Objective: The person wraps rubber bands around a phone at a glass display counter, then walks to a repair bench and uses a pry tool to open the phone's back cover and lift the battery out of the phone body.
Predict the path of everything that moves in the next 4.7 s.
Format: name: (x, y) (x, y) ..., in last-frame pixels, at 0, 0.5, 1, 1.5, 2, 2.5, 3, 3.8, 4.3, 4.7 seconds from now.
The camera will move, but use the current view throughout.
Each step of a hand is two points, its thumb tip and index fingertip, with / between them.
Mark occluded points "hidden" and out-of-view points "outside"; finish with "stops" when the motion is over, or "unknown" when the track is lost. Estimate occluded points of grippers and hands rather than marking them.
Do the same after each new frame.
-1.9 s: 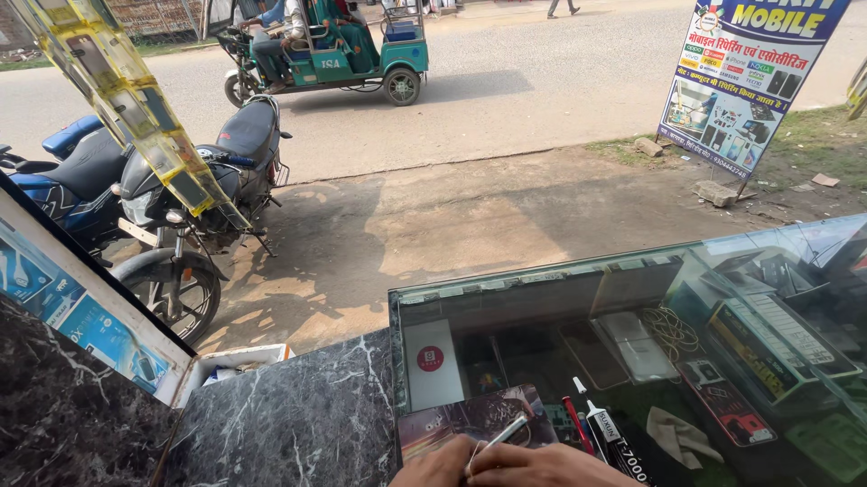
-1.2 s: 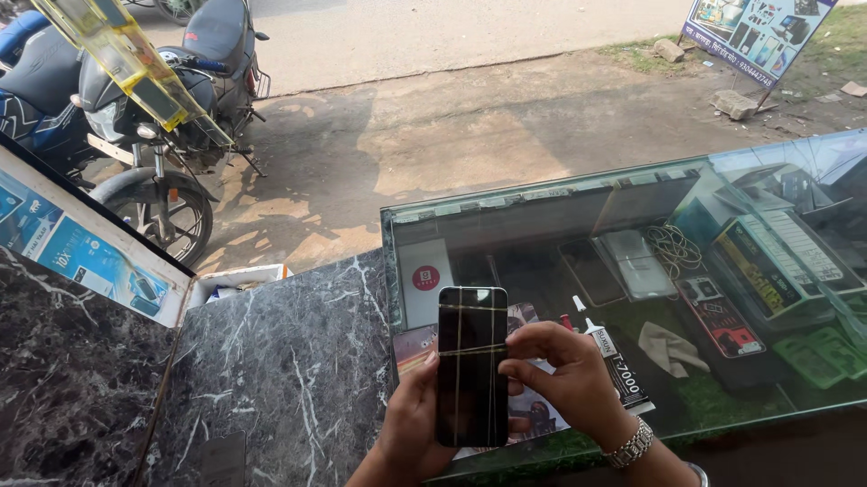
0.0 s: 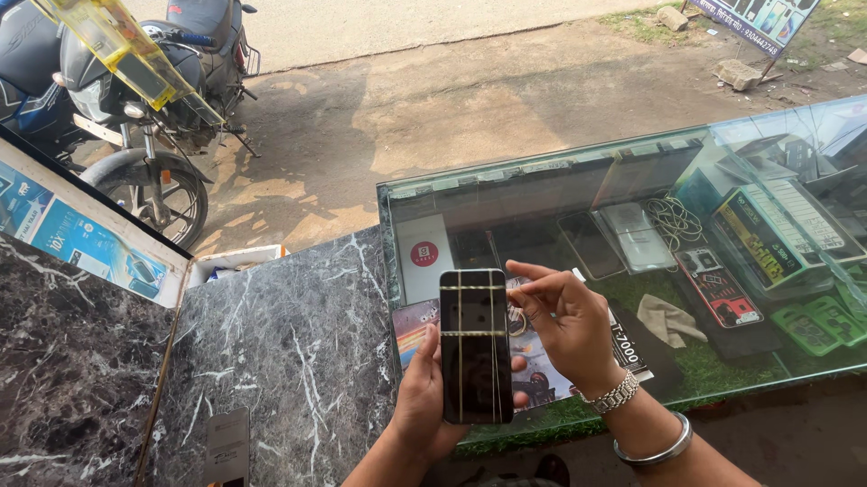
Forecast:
light blue smartphone with black screen: (475, 346) (436, 317) (434, 313) (467, 365) (424, 361) (451, 370) (450, 382) (490, 393) (477, 382) (470, 382)
yellow rubber band: (516, 321) (516, 321) (516, 321) (516, 321) (502, 346) (495, 353) (506, 293) (495, 372) (478, 356) (469, 358)
left hand: (428, 325)/(491, 323) (393, 320)/(452, 296) (397, 335)/(419, 290) (418, 354)/(489, 339) (393, 343)/(440, 312) (418, 349)/(473, 328) (426, 357)/(462, 330) (461, 422)/(475, 386) (441, 374)/(492, 348) (422, 358)/(496, 360)
right hand: (523, 298)/(527, 291) (499, 375)/(510, 366) (488, 365)/(500, 319) (512, 295)/(504, 272) (524, 345)/(532, 343) (499, 326)/(497, 333) (588, 284)/(533, 273) (545, 412)/(498, 365) (521, 367)/(531, 345) (516, 383)/(512, 363)

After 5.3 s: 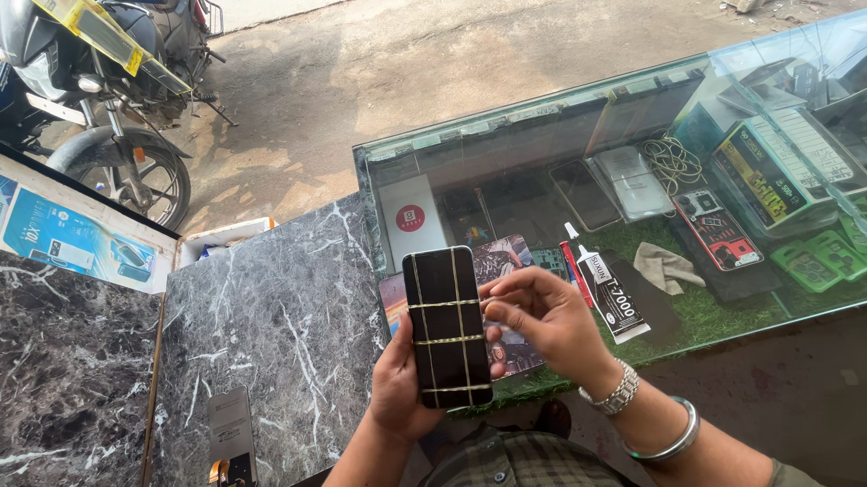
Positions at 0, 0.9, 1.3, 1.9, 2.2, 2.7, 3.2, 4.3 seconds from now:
light blue smartphone with black screen: (447, 327) (415, 343) (439, 350) (449, 328) (401, 314) (436, 317) (421, 320) (415, 361)
yellow rubber band: (448, 303) (416, 322) (439, 331) (448, 314) (401, 309) hidden hidden (433, 354)
yellow rubber band: hidden (475, 310) (471, 280) (473, 267) (472, 266) (443, 296) hidden (451, 338)
left hand: (401, 310)/(470, 295) (398, 325)/(435, 297) (431, 334)/(459, 309) (439, 322)/(457, 300) (376, 313)/(410, 271) (425, 314)/(456, 288) (408, 343)/(429, 305) (423, 363)/(443, 338)
right hand: (500, 308)/(496, 295) (482, 301)/(488, 296) (474, 285)/(472, 285) (479, 268)/(466, 281) (530, 232)/(546, 258) (501, 307)/(485, 316) (482, 272)/(439, 272) (406, 287)/(423, 304)

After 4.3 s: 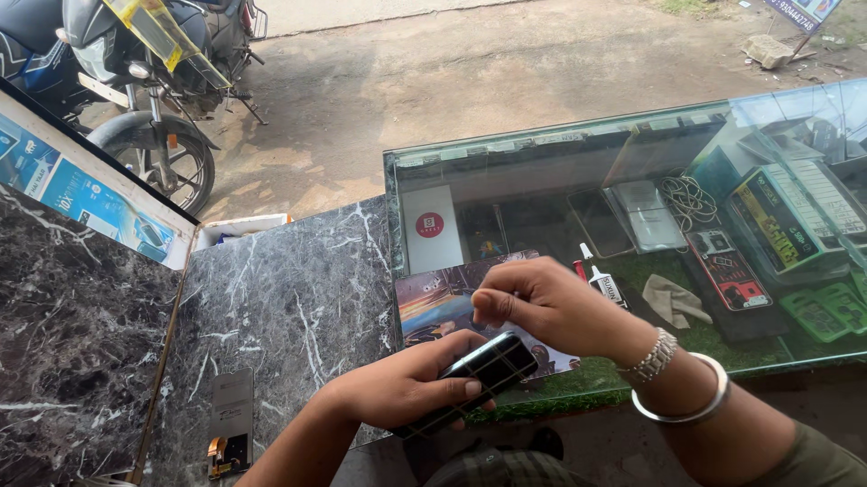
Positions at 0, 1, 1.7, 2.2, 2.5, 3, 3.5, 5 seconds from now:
light blue smartphone with black screen: (467, 383) (465, 368) (529, 387) (579, 391) (604, 381) (525, 319) (492, 329) (521, 347)
yellow rubber band: (485, 377) (477, 345) (539, 365) (586, 368) (599, 356) (517, 294) (490, 306) (508, 322)
yellow rubber band: (508, 361) (487, 307) (553, 321) (595, 323) (603, 312) (506, 265) (486, 271) (502, 296)
T-7000 glue tube and red screwdriver: (603, 284) (603, 284) (603, 284) (603, 284) (603, 284) (603, 284) (601, 289) (693, 312)
left hand: (478, 386)/(497, 361) (454, 328)/(493, 306) (515, 338)/(543, 311) (574, 371)/(590, 316) (598, 375)/(590, 315) (510, 296)/(514, 278) (484, 308)/(487, 290) (516, 315)/(506, 289)
right hand: (473, 301)/(483, 321) (521, 333)/(529, 322) (575, 284)/(554, 267) (592, 286)/(583, 285) (654, 258)/(632, 249) (652, 304)/(669, 261) (610, 315)/(617, 280) (709, 310)/(715, 277)

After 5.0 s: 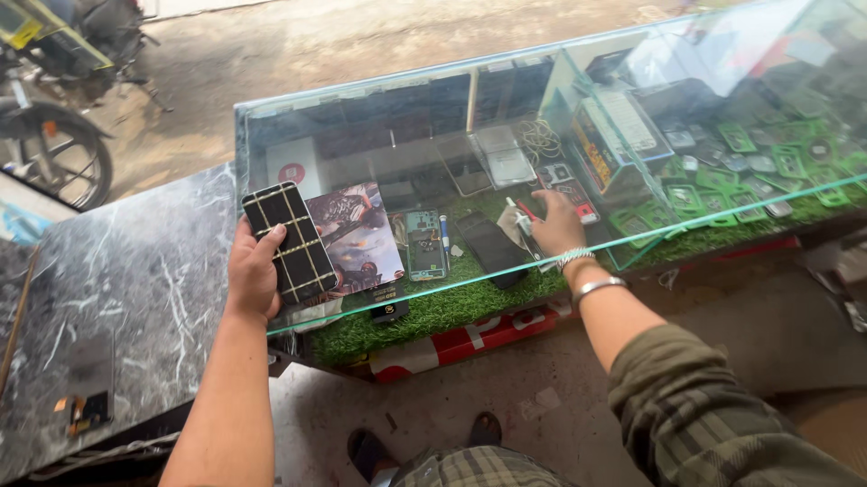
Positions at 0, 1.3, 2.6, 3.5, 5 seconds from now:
light blue smartphone with black screen: (290, 243) (421, 392) (482, 245) stops
T-7000 glue tube and red screwdriver: (528, 221) (533, 240) stops
black smartphone: (501, 257) (566, 316) (550, 335) (539, 353) outside
left hand: (288, 212)/(282, 188) (436, 360)/(438, 337) (485, 243)/(445, 212) (469, 274)/(460, 245) outside
right hand: (520, 204)/(521, 168) (559, 313)/(546, 305) (544, 332)/(530, 317) (535, 351)/(519, 330) outside

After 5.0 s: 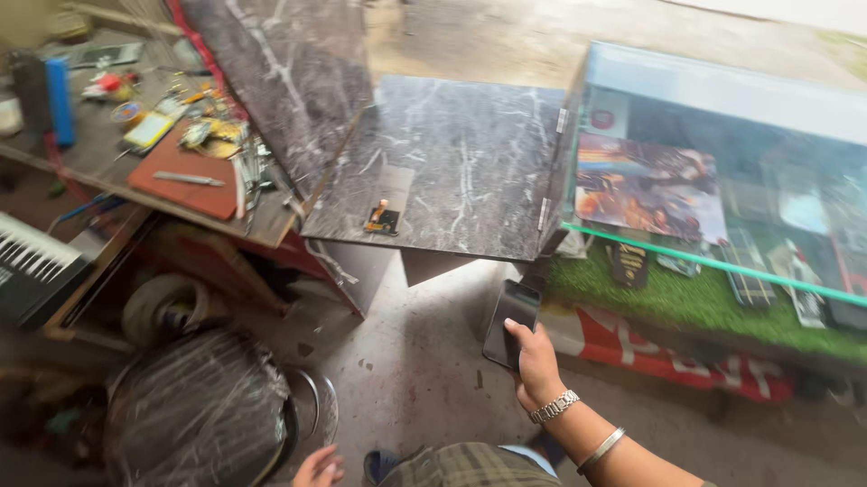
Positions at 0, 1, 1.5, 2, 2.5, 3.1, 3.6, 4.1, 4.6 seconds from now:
black smartphone: (511, 325) (141, 224) (151, 137) (154, 138) (149, 142) (67, 152) outside outside outside
phone display panel with orange flex cable: (389, 200) (389, 200) (384, 197) (391, 202) (396, 196) (360, 255) (265, 227) stops
left hand: (353, 418)/(354, 391) (138, 209)/(135, 206) (156, 118)/(144, 116) (160, 126)/(156, 119) (152, 135)/(155, 126) (67, 150)/(81, 133) (3, 118)/(13, 101) outside/(5, 108) outside
right hand: (507, 312)/(508, 308) (327, 212)/(326, 183) (313, 187)/(328, 152) (316, 179)/(336, 142) (319, 188)/(310, 157) (247, 211)/(255, 196) (139, 230)/(153, 215) (120, 219)/(138, 198) (109, 225)/(130, 204)

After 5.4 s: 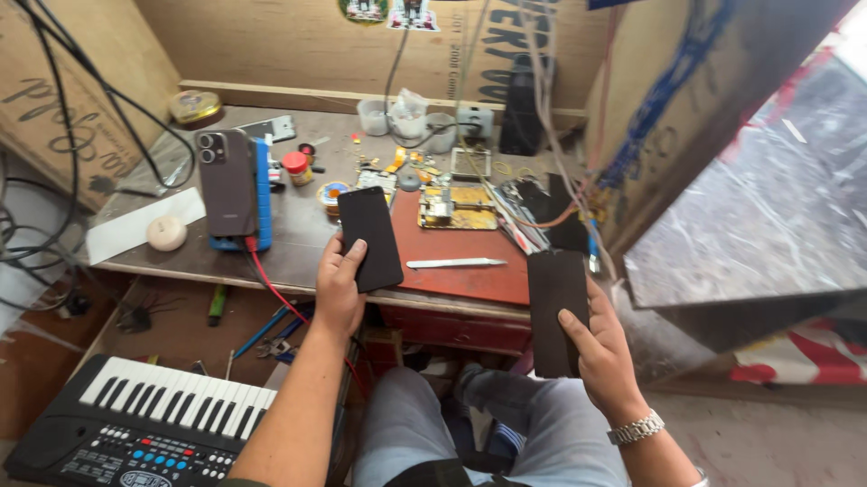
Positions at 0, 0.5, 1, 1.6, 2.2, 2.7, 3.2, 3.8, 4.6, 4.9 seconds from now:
black smartphone: (370, 239) (315, 224) (339, 169) (335, 184) stops
phone display panel with orange flex cable: (558, 313) (509, 260) (507, 261) (509, 261) (430, 258) (400, 206) (398, 213) (413, 223) (457, 236) (445, 226)
metal tweezers: (455, 264) (455, 264) (455, 264) (455, 264) (455, 264) (455, 264) (458, 258) (530, 275) (548, 238) (513, 223)
left hand: (368, 217)/(369, 199) (308, 219)/(312, 200) (366, 189)/(317, 135) (426, 219)/(413, 191) (428, 273)/(429, 250) (373, 195)/(403, 173) (377, 204)/(404, 175) (390, 206)/(424, 184) (456, 231)/(446, 222) (455, 232)/(456, 216)
right hand: (564, 313)/(570, 272) (512, 267)/(527, 227) (510, 267)/(522, 228) (512, 266)/(525, 226) (459, 313)/(453, 266) (523, 269)/(520, 297) (474, 261)/(465, 249) (546, 298)/(531, 278) (512, 252)/(514, 244) (484, 238)/(476, 227)

